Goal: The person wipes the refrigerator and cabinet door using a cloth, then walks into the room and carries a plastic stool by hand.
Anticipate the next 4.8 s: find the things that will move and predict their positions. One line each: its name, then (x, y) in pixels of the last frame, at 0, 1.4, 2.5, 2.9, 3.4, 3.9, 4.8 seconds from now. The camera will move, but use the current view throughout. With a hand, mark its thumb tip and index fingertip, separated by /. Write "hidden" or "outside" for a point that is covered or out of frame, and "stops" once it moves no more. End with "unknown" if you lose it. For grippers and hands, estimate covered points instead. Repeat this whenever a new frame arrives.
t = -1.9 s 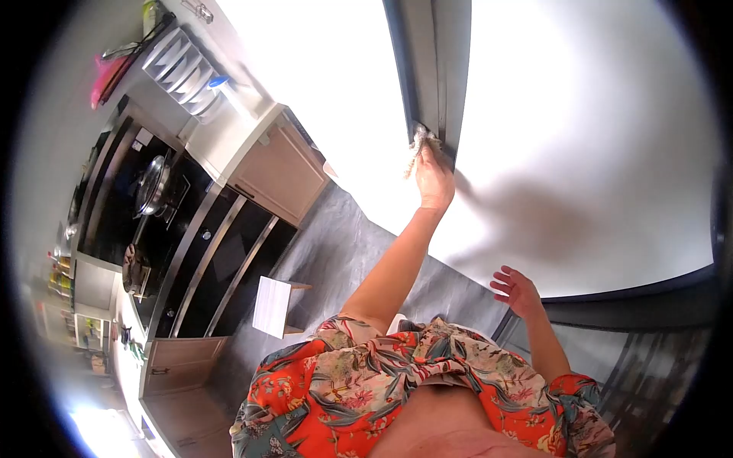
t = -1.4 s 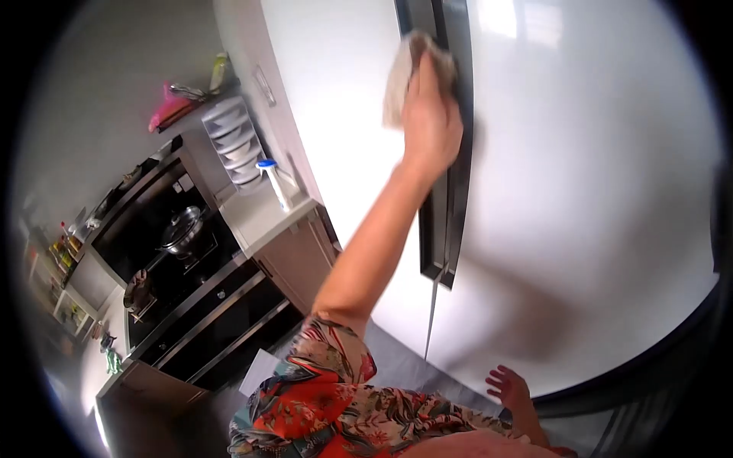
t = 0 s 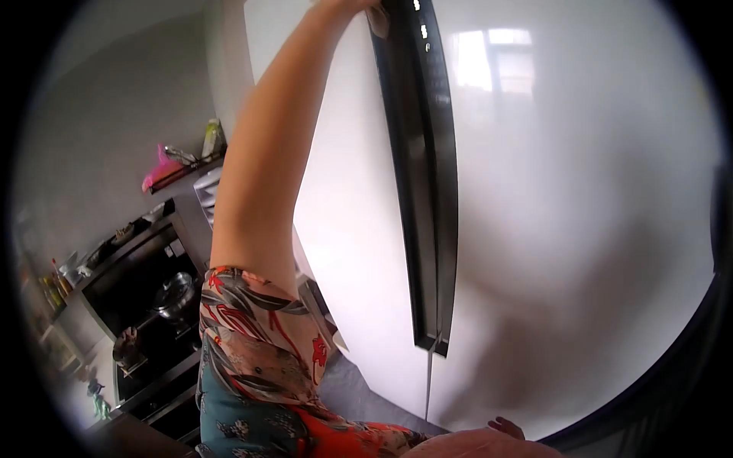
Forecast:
cream cleaning cloth: (378, 19) (427, 333) (418, 332) (414, 337) (425, 351) (429, 365) (424, 401)
left hand: outside (437, 347)/(440, 342) (429, 346)/(427, 340) (423, 357)/(415, 336) (425, 353)/(426, 333) (425, 367)/(426, 354) (410, 384)/(421, 375)
right hand: (508, 423)/(501, 422) (503, 447)/(497, 445) (497, 446)/(491, 445) (498, 446)/(494, 444) (496, 444)/(492, 444) (495, 450)/(492, 449) (465, 397)/(452, 396)

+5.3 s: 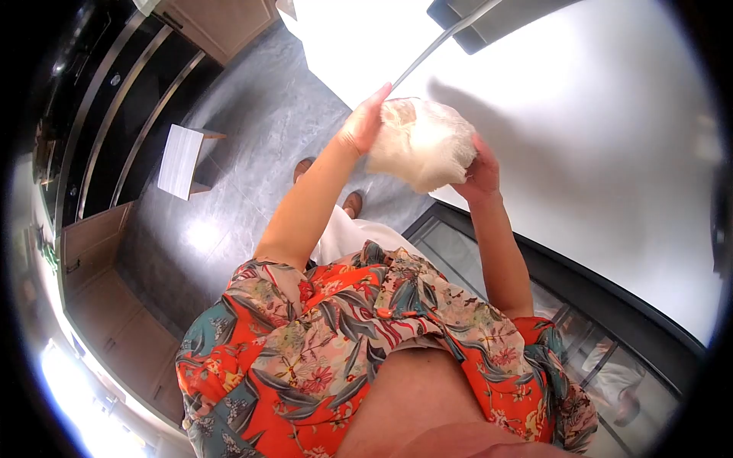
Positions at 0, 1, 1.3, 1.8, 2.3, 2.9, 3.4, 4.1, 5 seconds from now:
cream cleaning cloth: (419, 143) (453, 108) (470, 94) (526, 115) (493, 74) outside hidden outside outside
left hand: (388, 82)/(419, 101) (355, 134)/(361, 136) (335, 141)/(343, 140) (343, 120)/(350, 118) (407, 99)/(413, 100) outside unknown
right hand: (478, 135)/(447, 122) (460, 102)/(456, 110) (480, 90)/(473, 96) (541, 97)/(528, 101) (497, 67)/(486, 75) outside (423, 156)/(420, 140) (454, 194)/(452, 185) (462, 179)/(459, 170)

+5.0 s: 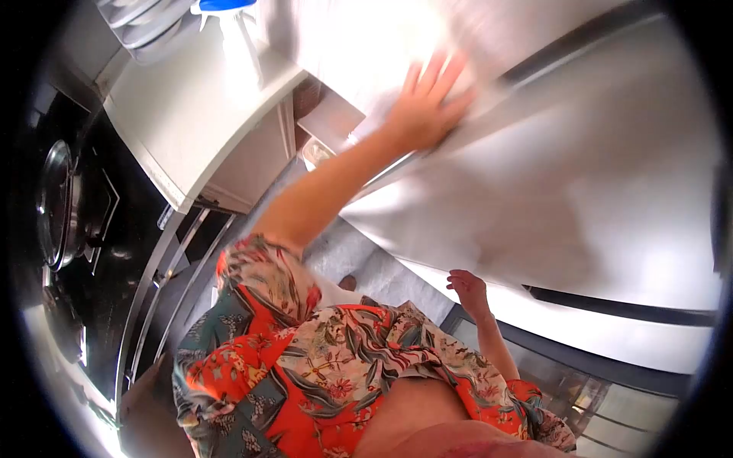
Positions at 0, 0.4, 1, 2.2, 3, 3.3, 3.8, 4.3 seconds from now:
cream cleaning cloth: (441, 92) (542, 29) (397, 117) (387, 109) (350, 123) (324, 149) (339, 200) (339, 200)
left hand: (457, 116)/(471, 94) (538, 59)/(549, 29) (416, 143)/(423, 133) (393, 93)/(380, 90) (390, 83)/(364, 72) (351, 76)/(336, 63) (342, 216)/(338, 214) (329, 221)/(330, 219)
right hand: (455, 279)/(452, 273) (457, 286)/(455, 280) (464, 320)/(462, 316) (464, 297)/(462, 291) (454, 293)/(451, 289) (448, 292)/(444, 288) (446, 317)/(442, 313) (411, 334)/(405, 329)

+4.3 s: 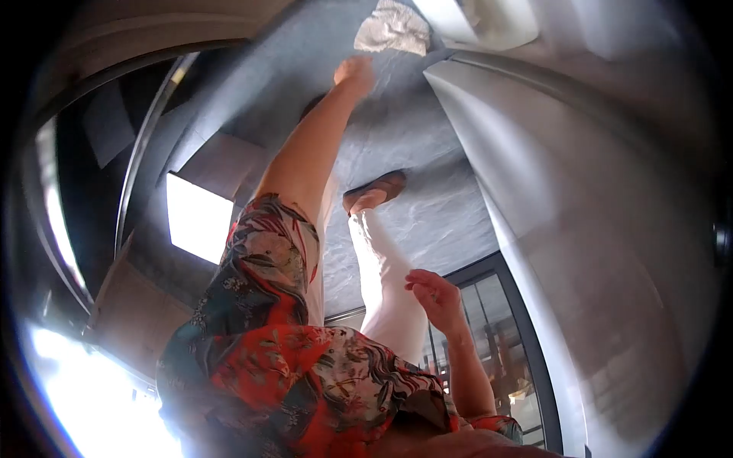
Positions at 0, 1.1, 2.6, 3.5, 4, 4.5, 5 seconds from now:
cream cleaning cloth: (393, 30) (398, 175) hidden hidden hidden hidden hidden
left hand: (368, 70)/(370, 64) (449, 178)/(456, 167) unknown
right hand: (416, 286)/(413, 274) (419, 201)/(411, 189) unknown

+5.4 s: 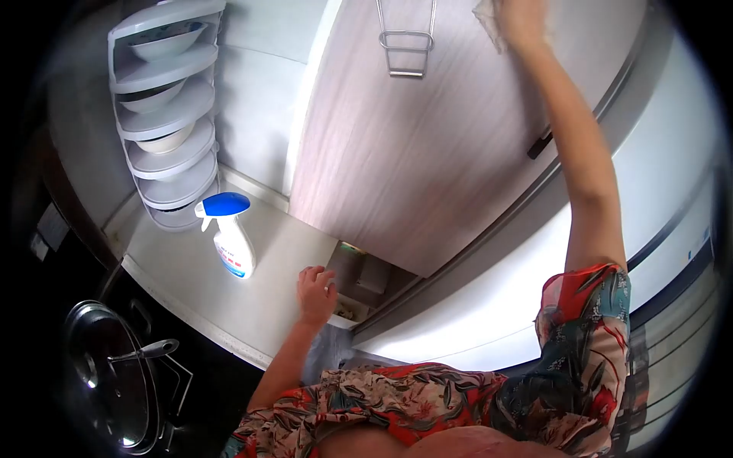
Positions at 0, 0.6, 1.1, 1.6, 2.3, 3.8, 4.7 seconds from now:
cream cleaning cloth: (504, 21) (556, 54) (552, 21) (517, 19) (519, 12) (370, 41) (344, 138)
metal wire holder: (405, 34) (405, 34) (405, 34) (407, 23) outside (156, 143) (189, 269)
left hand: (331, 286)/(332, 276) (340, 280)/(343, 270) (358, 277)/(362, 268) (420, 73)/(377, 35) (435, 31)/outside (156, 163)/(159, 119) (187, 274)/(188, 262)
right hand: outside (541, 51)/(549, 52) (546, 13)/(548, 9) (499, 34)/(499, 17) (497, 14)/outside (360, 62)/(355, 44) (347, 154)/(335, 141)

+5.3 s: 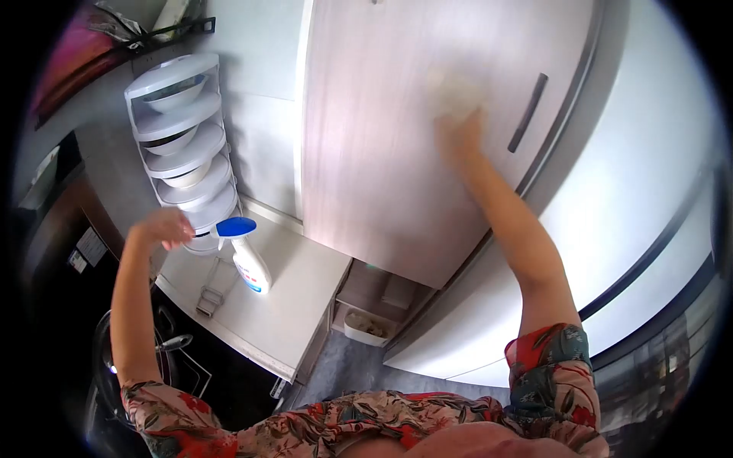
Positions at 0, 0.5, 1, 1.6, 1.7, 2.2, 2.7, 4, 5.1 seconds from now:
cream cleaning cloth: (456, 96) (497, 39) (461, 43) (456, 130) (462, 152) (456, 168) (521, 22) outside outside
right hand: (452, 98)/(460, 74) (488, 51)/(484, 50) (447, 70)/(447, 51) (488, 111)/(474, 103) (488, 127)/(475, 119) (496, 154)/(479, 150) (467, 308)/(458, 301) (461, 230)/(469, 218) (452, 244)/(452, 227)

